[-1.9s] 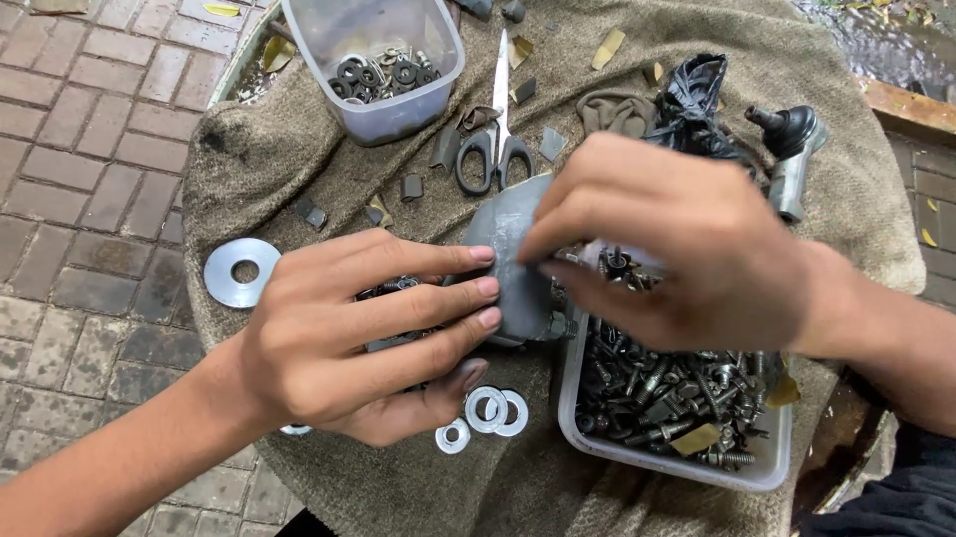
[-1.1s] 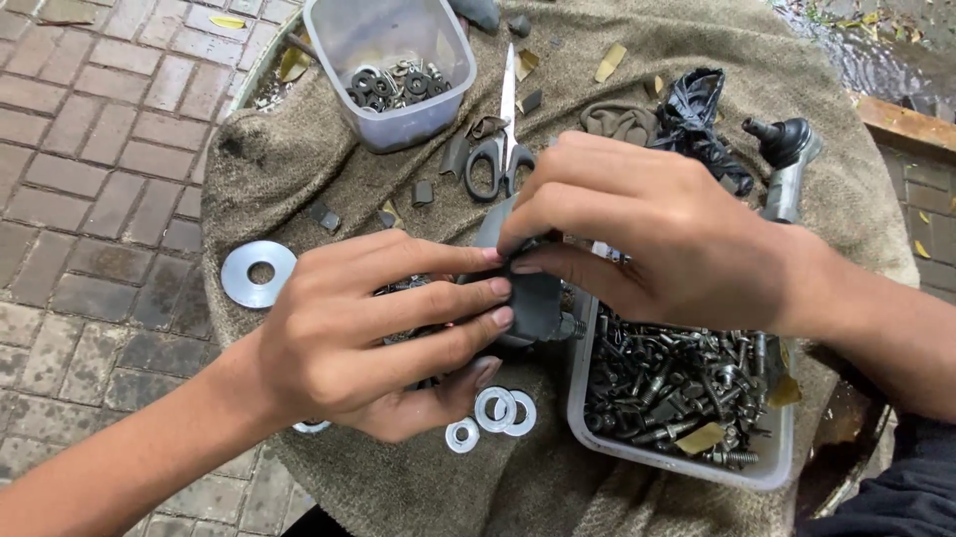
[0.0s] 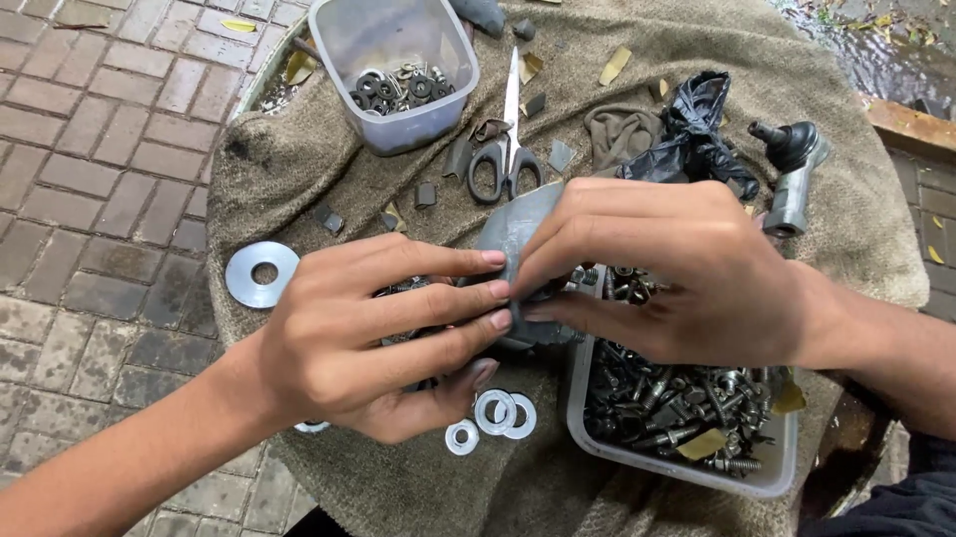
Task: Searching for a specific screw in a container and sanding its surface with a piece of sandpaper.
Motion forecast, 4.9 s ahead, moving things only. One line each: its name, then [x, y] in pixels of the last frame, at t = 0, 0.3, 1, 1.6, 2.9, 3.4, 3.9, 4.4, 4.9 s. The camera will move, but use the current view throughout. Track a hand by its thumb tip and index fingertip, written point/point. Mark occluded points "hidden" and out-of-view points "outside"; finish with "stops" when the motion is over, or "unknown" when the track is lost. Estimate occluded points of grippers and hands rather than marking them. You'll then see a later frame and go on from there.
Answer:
right hand: [526, 317]/[517, 293] [534, 285]/[529, 265] [535, 262]/[539, 243] [539, 271]/[542, 256] [528, 274]/[545, 269] [527, 265]/[549, 249] [526, 301]/[533, 275] [525, 333]/[531, 317] [526, 283]/[538, 272]

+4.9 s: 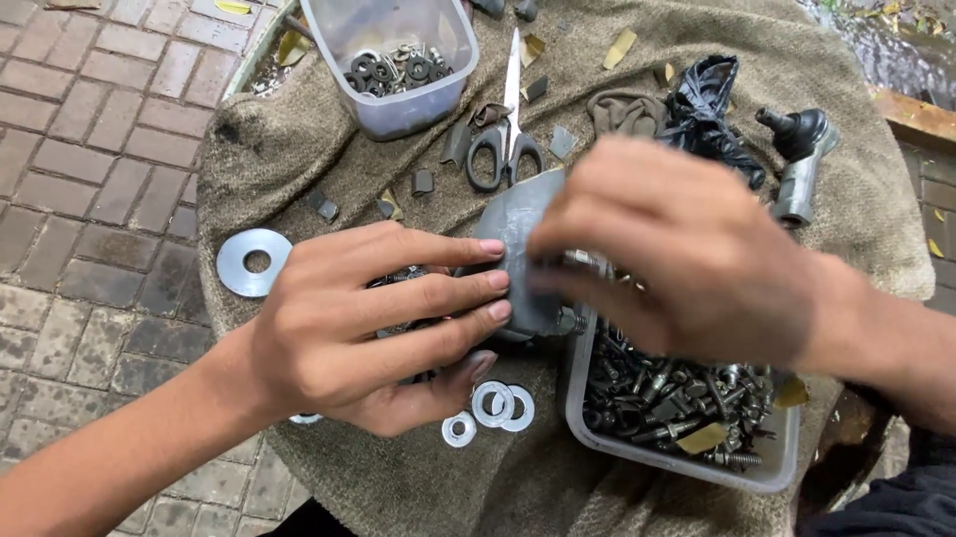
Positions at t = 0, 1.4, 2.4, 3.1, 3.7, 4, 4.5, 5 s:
grey sandpaper with yellow backing: [518, 254] [532, 269] [578, 200] [575, 182] [553, 251] [532, 253] [498, 294] [496, 298]
left hand: [491, 346]/[503, 320] [527, 268]/[514, 231] [510, 275]/[503, 245] [496, 275]/[507, 246] [502, 283]/[504, 250] [477, 277]/[501, 242] [472, 276]/[497, 253] [477, 274]/[499, 251]
right hand: [526, 273]/[539, 261] [549, 251]/[598, 180] [630, 180]/[634, 137] [621, 200]/[626, 175] [590, 297]/[541, 235] [514, 272]/[516, 283] [486, 319]/[496, 316] [482, 353]/[486, 333]

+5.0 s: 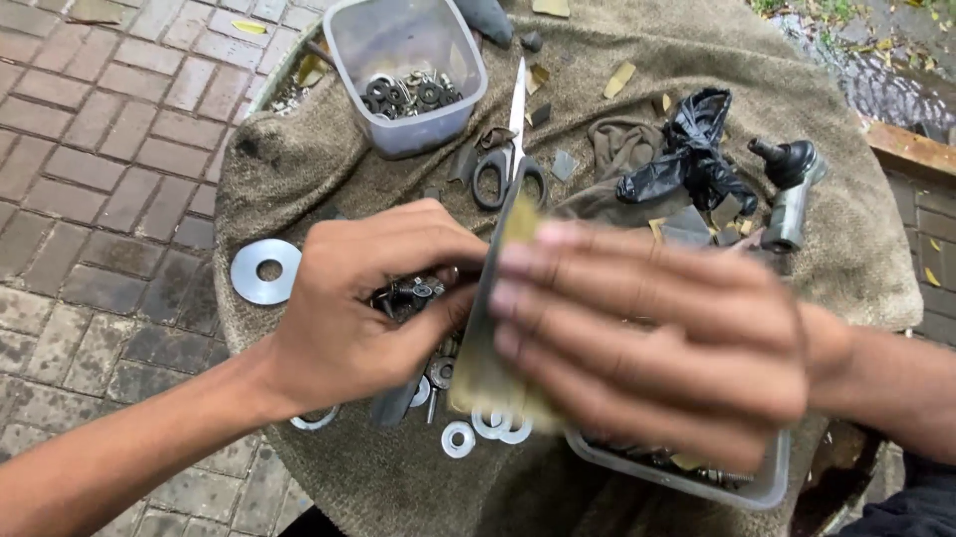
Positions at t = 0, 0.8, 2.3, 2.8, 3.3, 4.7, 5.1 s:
grey sandpaper with yellow backing: [505, 310] [512, 316] [527, 240] [521, 243] [526, 260] [517, 263] [519, 270]
left hand: [486, 288]/[508, 267] [488, 295]/[506, 274] [475, 288]/[505, 270] [467, 280]/[495, 255] [467, 280]/[495, 259] [466, 282]/[501, 273] [487, 294]/[508, 274]
right hand: [490, 362]/[495, 342] [515, 372]/[505, 362] [542, 284]/[547, 268] [510, 298]/[510, 285] [547, 327]/[503, 287] [522, 339]/[505, 310] [518, 335]/[511, 307]

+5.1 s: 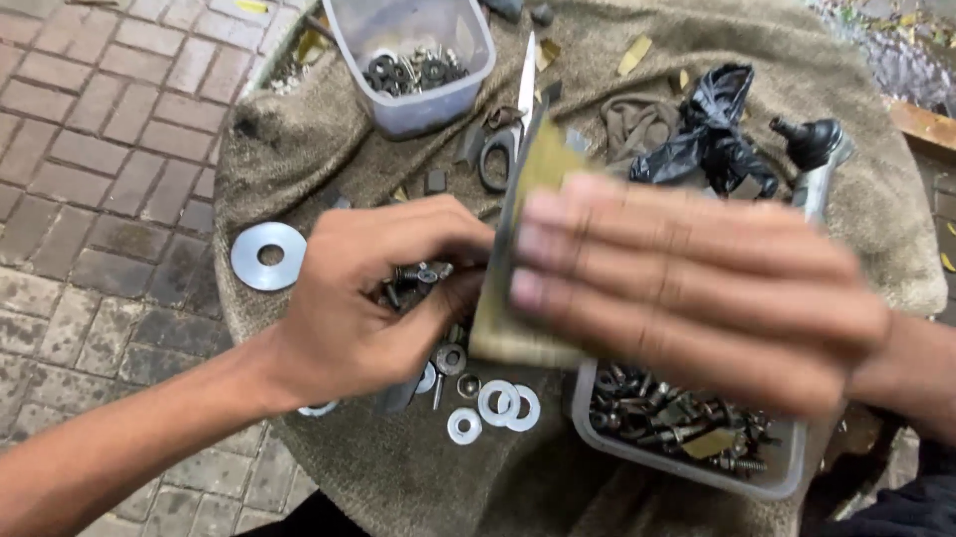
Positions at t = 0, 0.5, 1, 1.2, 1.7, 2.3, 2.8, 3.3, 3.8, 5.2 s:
grey sandpaper with yellow backing: [526, 254] [531, 238] [526, 255] [530, 243] [527, 249] [514, 323] [509, 316] [511, 287] [514, 276] [513, 326]
left hand: [492, 279]/[514, 258] [488, 274]/[510, 261] [492, 280]/[508, 268] [491, 281]/[513, 265] [495, 280]/[513, 267] [490, 282]/[497, 279] [495, 286]/[503, 265] [478, 281]/[508, 265] [454, 272]/[507, 266] [459, 278]/[505, 272]
right hand: [525, 321]/[517, 292] [562, 323]/[516, 271] [504, 332]/[520, 304] [547, 328]/[520, 287] [527, 329]/[521, 296] [568, 427]/[484, 383] [513, 395]/[502, 372] [513, 379]/[516, 353] [527, 349]/[530, 334] [550, 436]/[501, 381]

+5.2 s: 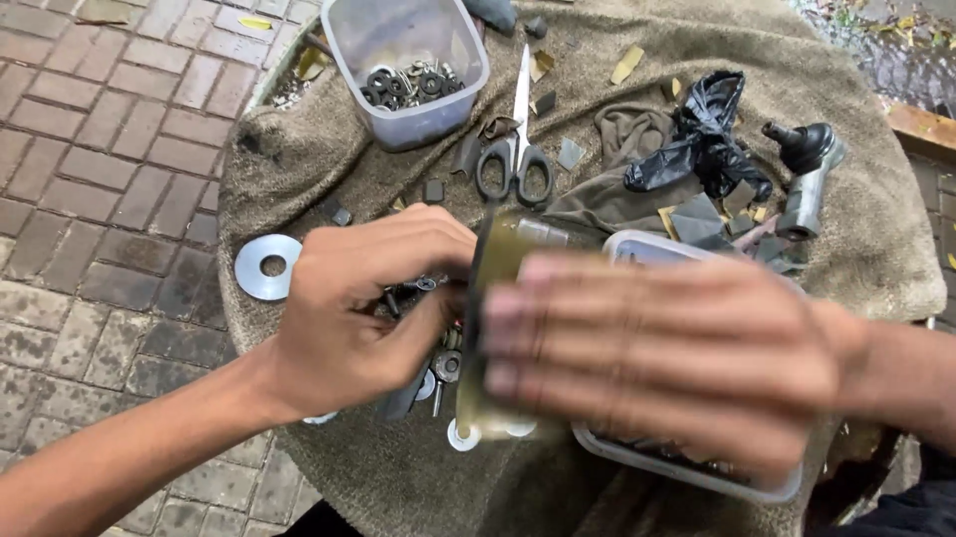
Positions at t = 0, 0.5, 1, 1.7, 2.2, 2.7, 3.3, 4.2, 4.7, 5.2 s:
grey sandpaper with yellow backing: [508, 331] [513, 279] [519, 254] [514, 259] [513, 273] [582, 129] [530, 156] [515, 277] [520, 262] [524, 258]
small steel bolt: hidden hidden hidden hidden hidden [492, 286] [482, 250] hidden hidden hidden
left hand: [456, 285]/[500, 279] [451, 281]/[508, 272] [455, 276]/[505, 274] [485, 283]/[501, 275] [474, 289]/[498, 285] [488, 271]/[500, 270] [490, 267]/[488, 242] [485, 293]/[498, 266] [490, 295]/[502, 272] [488, 303]/[493, 274]
right hand: [545, 440]/[497, 386] [517, 348]/[527, 338] [549, 349]/[501, 303] [535, 352]/[508, 308] [507, 375]/[501, 334] [625, 236]/[569, 138] [589, 162]/[523, 156] [505, 365]/[493, 335] [524, 348]/[505, 305] [526, 332]/[517, 299]

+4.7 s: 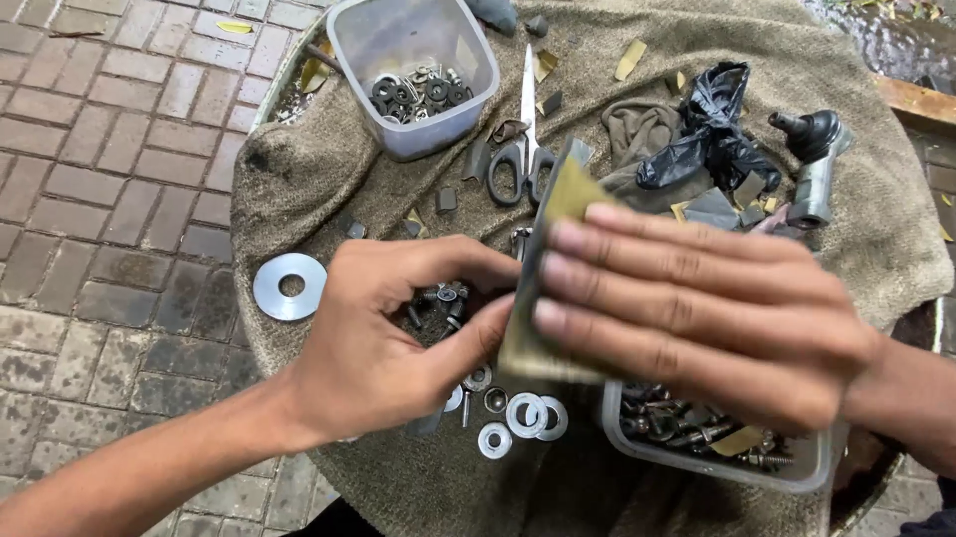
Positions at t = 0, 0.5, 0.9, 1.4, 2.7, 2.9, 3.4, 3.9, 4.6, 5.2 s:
grey sandpaper with yellow backing: [556, 274] [560, 270] [549, 283] [550, 277] [556, 347] [555, 341] [556, 357] [551, 325] [554, 290] [623, 179]
left hand: [529, 309]/[537, 285] [527, 317]/[529, 287] [517, 313]/[525, 292] [522, 317]/[521, 300] [520, 323]/[527, 296] [520, 321]/[529, 295] [512, 314]/[528, 309] [508, 308]/[525, 305] [480, 311]/[523, 287] [492, 298]/[534, 289]
right hand: [564, 358]/[547, 320] [563, 343]/[558, 313] [566, 361]/[554, 330] [561, 356]/[542, 312] [631, 444]/[527, 402] [597, 455]/[530, 391] [637, 454]/[529, 420] [615, 434]/[538, 365] [552, 373]/[551, 347] [705, 206]/[646, 196]

